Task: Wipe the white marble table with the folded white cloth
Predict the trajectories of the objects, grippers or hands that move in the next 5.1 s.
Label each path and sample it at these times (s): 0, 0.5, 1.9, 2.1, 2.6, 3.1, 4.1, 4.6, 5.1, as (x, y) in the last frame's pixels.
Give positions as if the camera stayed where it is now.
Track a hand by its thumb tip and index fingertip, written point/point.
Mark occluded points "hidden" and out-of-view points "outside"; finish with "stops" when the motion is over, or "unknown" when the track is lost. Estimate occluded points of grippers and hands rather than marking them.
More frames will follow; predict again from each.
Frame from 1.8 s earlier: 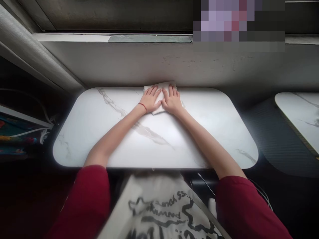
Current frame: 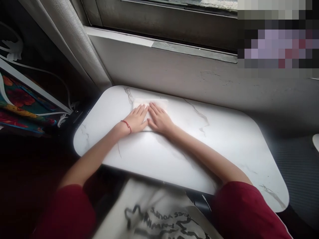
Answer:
folded white cloth: (150, 114) (131, 98) (100, 123) (107, 111) (143, 98) (139, 134) (179, 105) (178, 127) (181, 162)
left hand: (147, 121)/(147, 108) (128, 104)/(127, 95) (95, 128)/(96, 116) (104, 115)/(104, 105) (138, 101)/(138, 92) (133, 137)/(135, 125) (176, 108)/(175, 98) (175, 130)/(174, 119) (178, 164)/(181, 147)
right hand: (147, 120)/(147, 107) (129, 102)/(129, 93) (96, 133)/(96, 118) (104, 120)/(105, 107) (138, 105)/(140, 94) (132, 144)/(135, 126) (176, 112)/(176, 100) (180, 134)/(175, 122) (181, 173)/(177, 157)

